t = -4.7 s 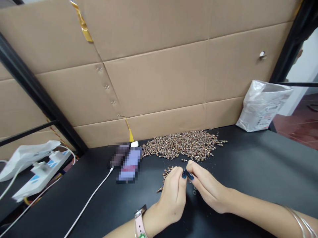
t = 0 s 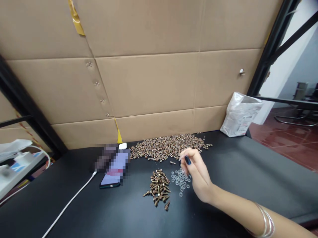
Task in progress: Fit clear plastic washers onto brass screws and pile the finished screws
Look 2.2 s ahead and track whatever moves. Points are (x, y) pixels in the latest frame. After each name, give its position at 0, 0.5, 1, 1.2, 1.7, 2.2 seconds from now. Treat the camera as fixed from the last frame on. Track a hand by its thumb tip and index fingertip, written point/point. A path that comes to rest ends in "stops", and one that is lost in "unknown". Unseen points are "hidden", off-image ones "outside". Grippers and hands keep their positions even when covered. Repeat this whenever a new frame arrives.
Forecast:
brass screw: (172, 163) (173, 162) (177, 160) (181, 159) stops
right hand: (189, 160)/(183, 160) (176, 164)/(176, 160) (183, 159)/(182, 161) (186, 158)/(185, 160) (186, 159)/(184, 160) (185, 161)/(183, 162)

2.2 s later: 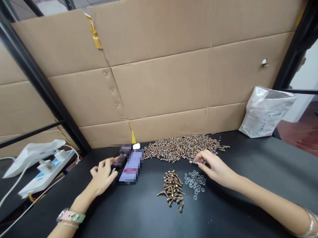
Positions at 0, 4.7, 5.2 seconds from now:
right hand: (199, 163)/(197, 163) (198, 163)/(203, 175) (199, 164)/(202, 175)

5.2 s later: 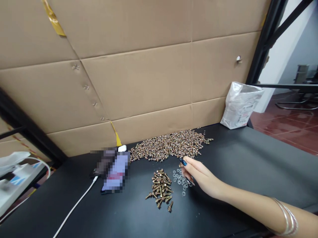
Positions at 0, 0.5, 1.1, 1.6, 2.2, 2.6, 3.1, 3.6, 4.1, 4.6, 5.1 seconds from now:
brass screw: (181, 165) (181, 165) (181, 165) (180, 166) (180, 166) (175, 181) hidden hidden hidden hidden hidden
right hand: (184, 162)/(188, 173) (183, 163)/(187, 174) (183, 163)/(187, 174) (183, 163)/(187, 174) (183, 163)/(187, 174) (176, 176)/(181, 187) (178, 184)/(178, 195) (177, 182)/(177, 191) (178, 185)/(177, 197) (178, 179)/(179, 185) (176, 161)/(170, 161)

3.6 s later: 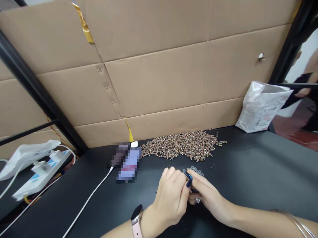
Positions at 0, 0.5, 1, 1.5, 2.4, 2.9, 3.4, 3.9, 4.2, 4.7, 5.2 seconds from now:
brass screw: hidden hidden hidden hidden hidden hidden hidden hidden (174, 159) (174, 170) (175, 170)
left hand: (186, 184)/(186, 191) (183, 180)/(186, 192) (177, 174)/(179, 183) (172, 180)/(169, 181) (172, 170)/(175, 177) (175, 175)/(177, 184) (170, 170)/(168, 182) (167, 165)/(163, 177) (168, 166)/(165, 175) (179, 177)/(171, 176) (176, 174)/(173, 181)
right hand: (190, 177)/(189, 186) (191, 179)/(190, 191) (190, 174)/(191, 181) (187, 159)/(182, 158) (182, 163)/(181, 169) (179, 171)/(184, 182) (190, 172)/(190, 173) (175, 158)/(173, 158) (178, 160)/(174, 157) (176, 168)/(178, 169) (174, 170)/(180, 177)

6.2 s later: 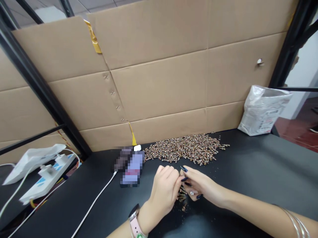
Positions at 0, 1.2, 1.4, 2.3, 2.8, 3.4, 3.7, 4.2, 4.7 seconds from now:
brass screw: hidden hidden hidden hidden (192, 163) hidden hidden hidden (185, 171)
left hand: (180, 177)/(177, 187) (173, 170)/(169, 181) (174, 171)/(170, 181) (175, 172)/(172, 183) (175, 172)/(172, 183) (181, 175)/(180, 183) (179, 175)/(181, 183) (182, 178)/(182, 188) (179, 176)/(182, 180)
right hand: (182, 172)/(187, 179) (186, 144)/(188, 148) (186, 144)/(189, 146) (189, 150)/(191, 151) (196, 164)/(195, 163) (188, 176)/(188, 177) (187, 162)/(189, 181) (185, 174)/(190, 184) (190, 169)/(190, 178)

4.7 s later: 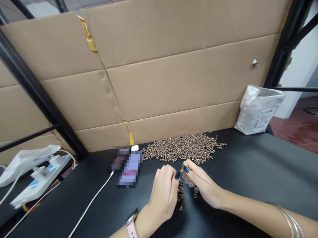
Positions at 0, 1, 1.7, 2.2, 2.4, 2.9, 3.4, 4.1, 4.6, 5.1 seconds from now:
brass screw: hidden (189, 161) hidden hidden hidden hidden (173, 171) hidden hidden hidden
left hand: (176, 176)/(179, 180) (172, 179)/(168, 188) (179, 177)/(178, 187) (181, 179)/(179, 189) (182, 180)/(179, 189) (180, 181)/(181, 188) (169, 167)/(171, 180) (170, 170)/(168, 179) (178, 178)/(176, 179) (181, 182)/(180, 189)
right hand: (187, 169)/(187, 178) (194, 163)/(192, 163) (185, 177)/(185, 178) (180, 176)/(189, 190) (181, 181)/(187, 189) (182, 178)/(186, 189) (190, 175)/(192, 180) (176, 150)/(180, 151) (181, 160)/(185, 170) (180, 175)/(187, 189)

